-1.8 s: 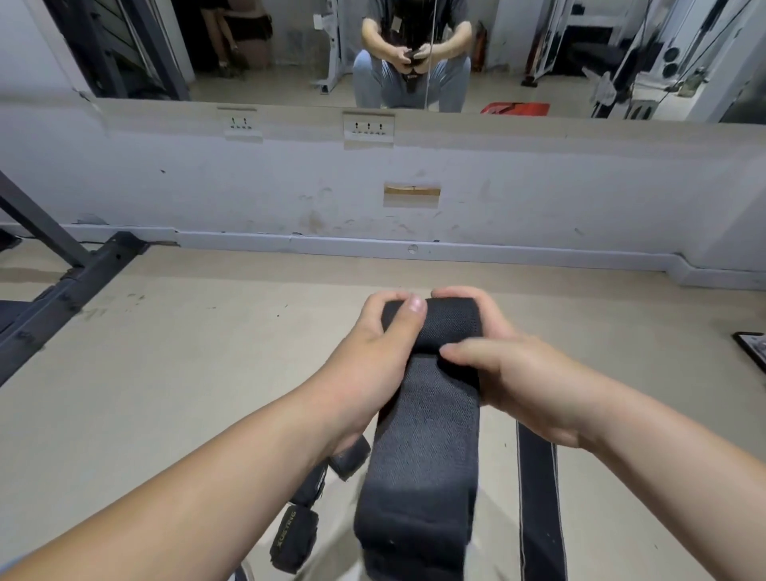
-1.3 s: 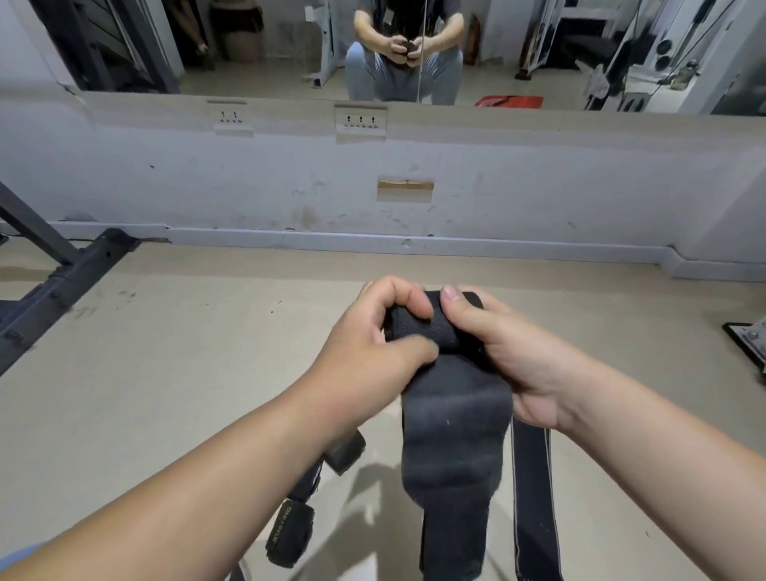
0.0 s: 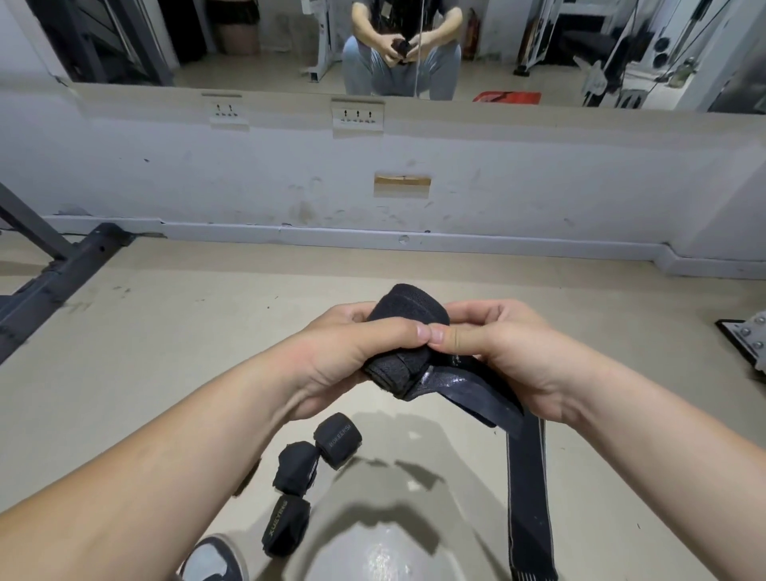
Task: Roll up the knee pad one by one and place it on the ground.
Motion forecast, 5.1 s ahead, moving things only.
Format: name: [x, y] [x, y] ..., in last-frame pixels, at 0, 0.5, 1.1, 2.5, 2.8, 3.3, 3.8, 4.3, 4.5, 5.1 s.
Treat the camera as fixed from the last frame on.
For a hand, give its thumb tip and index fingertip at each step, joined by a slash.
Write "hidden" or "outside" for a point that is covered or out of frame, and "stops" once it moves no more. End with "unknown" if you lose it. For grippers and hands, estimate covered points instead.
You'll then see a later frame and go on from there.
black XTEP knee wrap: [409, 339] [392, 321] [389, 311] [429, 326] [422, 325] [420, 330] [406, 328] [400, 356] [398, 370] [340, 468]
left hand: [430, 341]/[435, 334] [418, 318]/[396, 298] [420, 305]/[398, 292] [414, 288]/[444, 299] [402, 286]/[435, 300] [411, 282]/[448, 303] [405, 289]/[432, 304] [430, 362]/[419, 342] [420, 385]/[409, 360] [345, 488]/[331, 473]
right hand: [426, 346]/[416, 331] [435, 353]/[438, 328] [420, 318]/[441, 328] [418, 283]/[383, 310] [418, 280]/[398, 303] [429, 278]/[421, 294] [435, 287]/[431, 284] [418, 345]/[429, 336] [414, 360]/[427, 356] [373, 454]/[377, 466]

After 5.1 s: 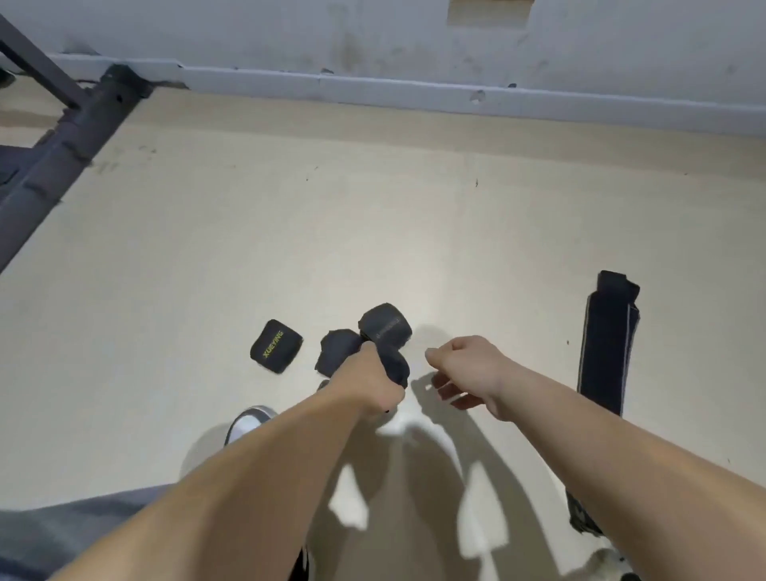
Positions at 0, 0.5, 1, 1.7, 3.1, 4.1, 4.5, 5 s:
black XTEP knee wrap: [390, 365] [388, 376] [388, 393] stops
black knee wrap with grey edging: [603, 383] [603, 383] [603, 383] [571, 387] [576, 253] [598, 221] [577, 187] [616, 213]
left hand: [395, 386]/[379, 369] [394, 394]/[380, 362] [431, 387]/[429, 376] [521, 453]/[514, 430] [732, 135]/[740, 57] [664, 70]/[756, 20] [638, 17]/outside [683, 62]/outside
right hand: [432, 356]/[437, 370] [421, 372]/[418, 377] [522, 389]/[518, 401] [550, 438]/[562, 451] [728, 118]/[729, 82] outside/[726, 48] [739, 87]/[708, 54] [764, 68]/outside

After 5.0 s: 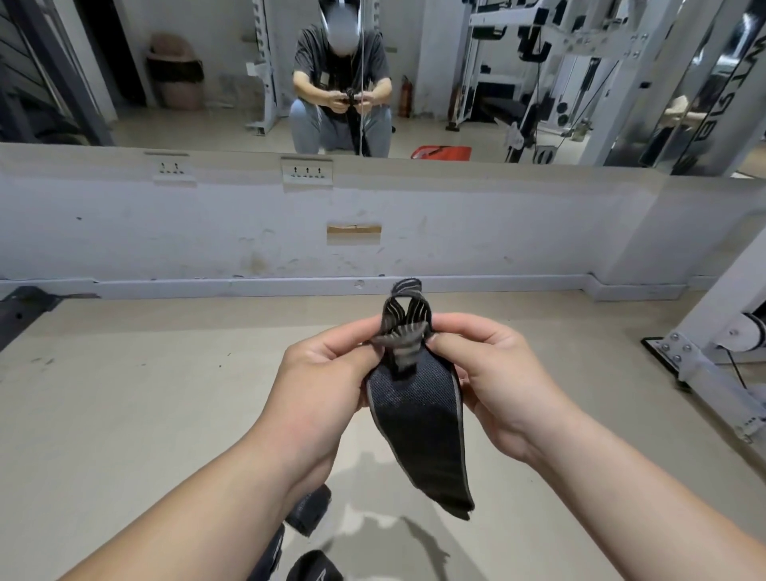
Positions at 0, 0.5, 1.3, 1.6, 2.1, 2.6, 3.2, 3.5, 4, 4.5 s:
black knee wrap with grey edging: [414, 395] [399, 405] [406, 408] [425, 413] [395, 403] [412, 417] [417, 409] [398, 412] [411, 405] [404, 406]
left hand: [391, 355]/[413, 325] [394, 322]/[421, 337] [402, 363]/[398, 333] [400, 343]/[414, 343] [387, 359]/[401, 337] [370, 356]/[402, 330] [395, 355]/[413, 351] [382, 360]/[405, 339] [392, 328]/[407, 353] [384, 355]/[398, 334]
right hand: [426, 346]/[414, 327] [419, 335]/[410, 349] [405, 360]/[403, 339] [412, 362]/[401, 342] [401, 356]/[378, 324] [412, 343]/[390, 342] [422, 348]/[398, 343] [401, 339]/[364, 355] [403, 361]/[397, 344] [392, 356]/[394, 318]

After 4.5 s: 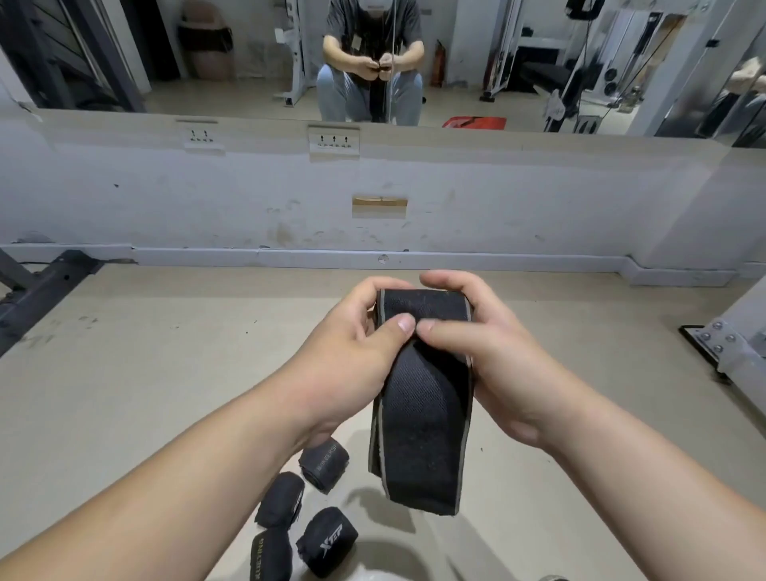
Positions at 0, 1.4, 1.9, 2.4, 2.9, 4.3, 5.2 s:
black knee wrap with grey edging: [424, 371] [442, 378] [423, 340] [425, 337] [397, 332] [402, 359] [342, 460]
left hand: [406, 319]/[421, 299] [426, 337]/[428, 327] [410, 308]/[404, 293] [427, 332]/[405, 310] [417, 324]/[413, 307] [413, 316]/[429, 337] [353, 475]/[352, 473]
right hand: [413, 320]/[417, 283] [426, 291]/[390, 320] [424, 341]/[409, 305] [433, 323]/[414, 324] [438, 325]/[430, 320] [414, 346]/[409, 347] [363, 468]/[362, 480]

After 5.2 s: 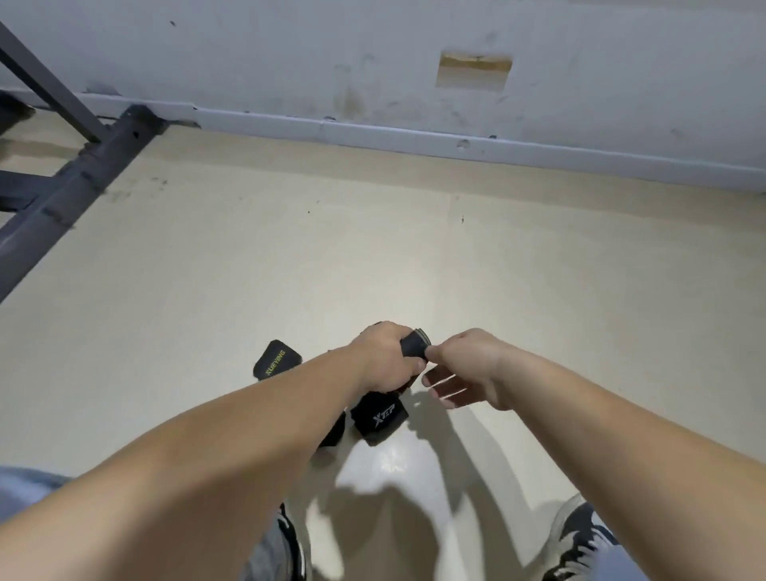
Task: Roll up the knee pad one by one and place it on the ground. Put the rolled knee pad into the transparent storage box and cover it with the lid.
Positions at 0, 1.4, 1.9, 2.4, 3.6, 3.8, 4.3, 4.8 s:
black knee wrap with grey edging: [410, 347] [427, 375] [424, 389] stops
left hand: [421, 364]/[420, 362] [418, 365]/[421, 360] [395, 352]/[405, 361] [379, 290]/[382, 301] unknown
right hand: [432, 359]/[429, 371] [451, 373]/[446, 382] [451, 338]/[452, 351] [411, 282]/[405, 295] unknown

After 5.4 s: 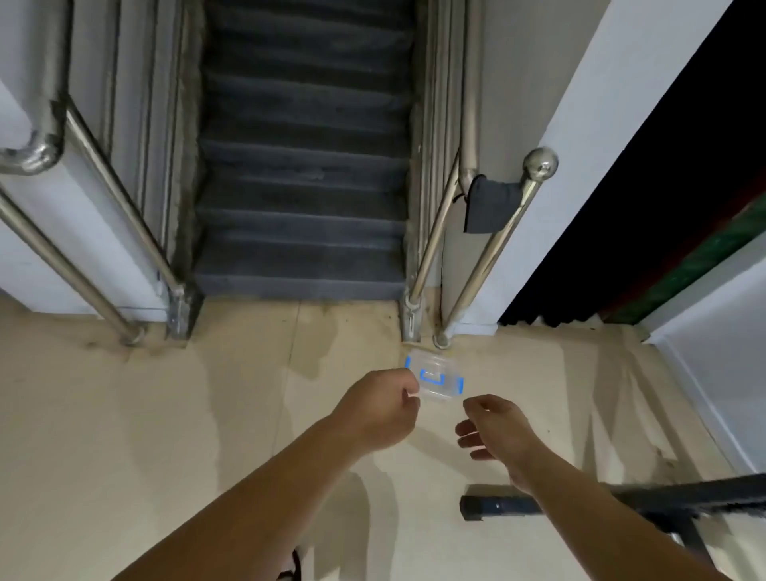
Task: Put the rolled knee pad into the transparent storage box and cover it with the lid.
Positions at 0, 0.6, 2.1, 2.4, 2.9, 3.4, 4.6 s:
transparent storage box with blue-handled lid: [433, 376] [433, 376] [521, 430] outside hidden hidden hidden
left hand: [410, 397]/[416, 397] [421, 349]/[416, 351] [501, 365]/[498, 369] outside unknown
right hand: [470, 406]/[461, 412] [462, 357]/[458, 361] [572, 476]/[586, 495] outside unknown

